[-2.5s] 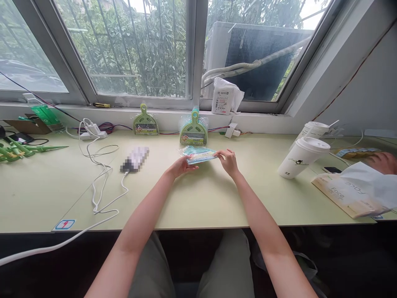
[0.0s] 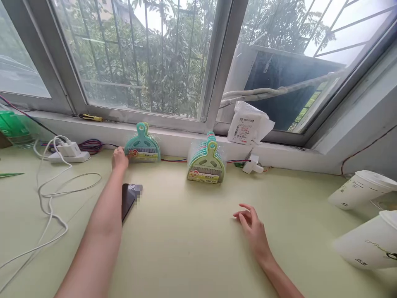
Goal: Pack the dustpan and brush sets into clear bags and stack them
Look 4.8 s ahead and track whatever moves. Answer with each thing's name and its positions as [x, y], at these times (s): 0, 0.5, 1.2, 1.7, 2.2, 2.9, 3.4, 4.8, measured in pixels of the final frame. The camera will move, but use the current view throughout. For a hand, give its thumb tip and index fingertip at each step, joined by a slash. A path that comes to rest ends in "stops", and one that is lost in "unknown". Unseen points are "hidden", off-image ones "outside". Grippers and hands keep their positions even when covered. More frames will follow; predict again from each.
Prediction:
light green dustpan: [207, 166] [207, 166] [207, 166] [209, 166] [217, 179] [227, 209] [228, 218] [222, 220]
green hand brush with gray bristles: [207, 167] [207, 167] [207, 167] [207, 166] [214, 177] [223, 203] [226, 215] [218, 221]
colorful paper label strip: [204, 176] [204, 176] [204, 176] [205, 175] [213, 188] [229, 215] [232, 221] [256, 208]
clear plastic bag: [207, 165] [207, 165] [207, 165] [207, 163] [214, 176] [221, 201] [221, 210] [161, 193]
left hand: [128, 154]/[124, 148] [134, 155]/[124, 148] [192, 167]/[186, 161] [194, 167]/[190, 162] [202, 183]/[202, 171] [220, 223]/[203, 199] [202, 207]/[201, 204] [203, 208]/[205, 201]
right hand: [240, 213]/[238, 206] [243, 215]/[240, 207] [244, 217]/[238, 210] [245, 217]/[237, 211] [244, 217]/[236, 211] [244, 221]/[240, 216] [242, 225]/[241, 214] [272, 212]/[267, 216]

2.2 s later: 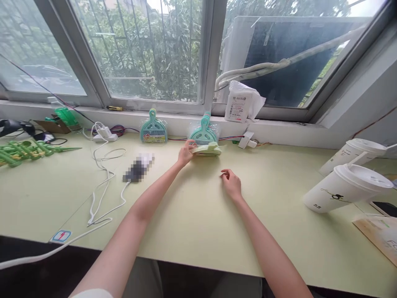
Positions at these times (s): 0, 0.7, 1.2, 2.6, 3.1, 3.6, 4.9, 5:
light green dustpan: [206, 150] [206, 164] [210, 172] [207, 176] [209, 184] [209, 179] [206, 182] [206, 182]
green hand brush with gray bristles: [206, 150] [206, 164] [209, 173] [204, 177] [207, 185] [247, 177] [247, 190] [247, 189]
colorful paper label strip: [204, 157] [211, 172] [215, 178] [240, 173] [253, 168] stops
clear plastic bag: [206, 149] [205, 163] [206, 171] [164, 159] stops
left hand: [196, 154]/[196, 145] [200, 172]/[193, 161] [191, 166]/[193, 166] [193, 168]/[196, 165] [203, 171]/[208, 169] [194, 170]/[198, 167] [134, 139]/[141, 146] [137, 139]/[143, 145]
right hand: [225, 176]/[221, 173] [218, 173]/[220, 173] [218, 177]/[221, 173] [248, 173]/[244, 175] [213, 175]/[212, 178] [246, 166]/[244, 173] [237, 178]/[237, 177] [237, 178]/[237, 177]

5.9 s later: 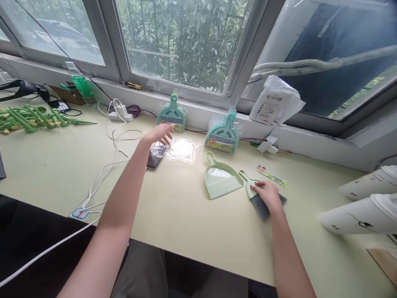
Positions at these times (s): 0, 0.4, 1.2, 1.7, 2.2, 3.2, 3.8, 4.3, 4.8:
light green dustpan: [222, 179] [229, 185] [236, 199] [232, 190] [233, 187] [224, 168] [204, 148] [198, 150] [201, 155]
green hand brush with gray bristles: [262, 196] [252, 189] [241, 200] [236, 192] [237, 190] [226, 170] [206, 150] [198, 151] [202, 156]
left hand: [176, 127]/[175, 136] [223, 178]/[217, 184] [219, 182]/[227, 181] [220, 181]/[226, 182] [219, 182]/[224, 183] [224, 173]/[219, 163] [196, 150]/[198, 146] [189, 149]/[189, 145] [195, 151]/[194, 146]
right hand: [252, 184]/[255, 185] [251, 178]/[252, 177] [231, 189]/[233, 186] [224, 185]/[226, 182] [226, 183]/[227, 181] [245, 167]/[244, 162] [217, 169]/[215, 159] [217, 155]/[219, 146] [221, 144]/[223, 134]

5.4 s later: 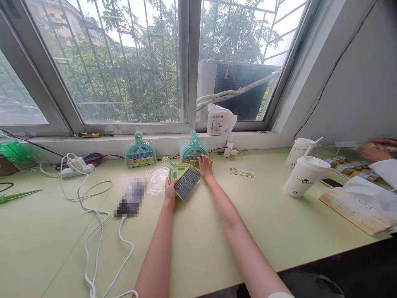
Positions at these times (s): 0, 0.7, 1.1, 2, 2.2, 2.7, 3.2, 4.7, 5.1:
light green dustpan: [184, 180] [186, 179] [189, 179] [202, 184] [200, 182] [201, 179] [206, 180] [208, 188] [208, 190]
green hand brush with gray bristles: [185, 180] [186, 180] [190, 180] [201, 185] [200, 183] [202, 180] [206, 181] [208, 188] [208, 190]
colorful paper label strip: [243, 173] [243, 173] [244, 174] [204, 188] [204, 188] [207, 184] [210, 184] [213, 189] [212, 190]
clear plastic bag: [156, 180] [156, 180] [156, 180] [156, 180] [156, 180] [156, 180] [165, 181] [164, 183] [164, 186]
left hand: [177, 178]/[175, 174] [179, 177]/[176, 173] [182, 177]/[179, 171] [197, 182]/[193, 178] [198, 185]/[191, 178] [199, 188]/[192, 176] [183, 177]/[182, 174] [173, 186]/[175, 182] [175, 189]/[172, 183]
right hand: [198, 165]/[197, 156] [199, 163]/[197, 156] [233, 169]/[237, 164] [203, 189]/[202, 178] [201, 194]/[201, 181] [212, 182]/[220, 175] [212, 186]/[214, 182] [218, 189]/[216, 185] [216, 191]/[215, 186]

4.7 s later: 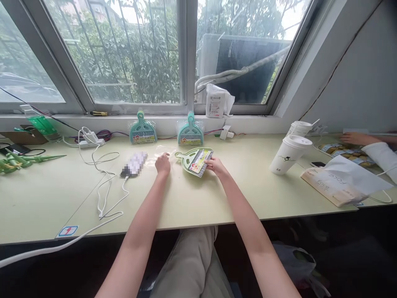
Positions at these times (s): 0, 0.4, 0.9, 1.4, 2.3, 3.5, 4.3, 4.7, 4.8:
light green dustpan: [196, 161] [196, 163] [193, 166] [191, 163] [193, 151] [202, 148] [191, 156] [194, 155] [195, 155]
green hand brush with gray bristles: [196, 161] [196, 163] [193, 166] [191, 163] [193, 151] [202, 148] [191, 156] [194, 155] [195, 155]
colorful paper label strip: [200, 161] [199, 163] [196, 165] [194, 163] [196, 154] [203, 153] [192, 158] stops
clear plastic bag: [161, 157] [161, 160] [159, 160] [165, 153] [190, 149] [201, 147] [190, 156] [192, 155] [193, 154]
left hand: [167, 159]/[169, 156] [169, 161]/[167, 157] [166, 159]/[167, 160] [175, 154]/[174, 155] [176, 146]/[177, 146] [201, 161]/[202, 157] [185, 160]/[185, 157] [185, 155]/[189, 157] [185, 155]/[188, 157]
right hand: [204, 163]/[203, 159] [203, 164]/[202, 161] [202, 165]/[201, 161] [198, 162]/[199, 158] [199, 157]/[202, 154] [206, 155]/[210, 152] [208, 159]/[205, 156] [200, 163]/[195, 160] [201, 163]/[195, 161]

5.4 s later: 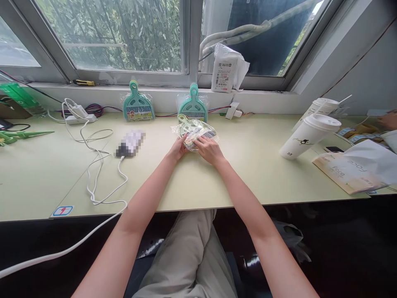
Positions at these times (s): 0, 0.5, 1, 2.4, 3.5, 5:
light green dustpan: [197, 134] [196, 134] [193, 128] [195, 136] [207, 129] [146, 113]
green hand brush with gray bristles: [197, 134] [196, 134] [193, 128] [195, 136] [207, 130] [146, 114]
colorful paper label strip: [197, 137] [196, 137] [195, 134] [195, 143] [205, 137] [144, 120]
clear plastic bag: [195, 133] [195, 133] [192, 128] [195, 134] [207, 127] [145, 111]
left hand: [188, 134]/[190, 134] [190, 139]/[190, 134] [186, 137]/[188, 133] [185, 142]/[186, 133] [199, 144]/[195, 131] [131, 118]/[132, 118]
right hand: [197, 147]/[193, 141] [197, 148]/[194, 142] [203, 144]/[195, 133] [206, 141]/[207, 142] [220, 135]/[219, 133] [199, 147]/[196, 145]

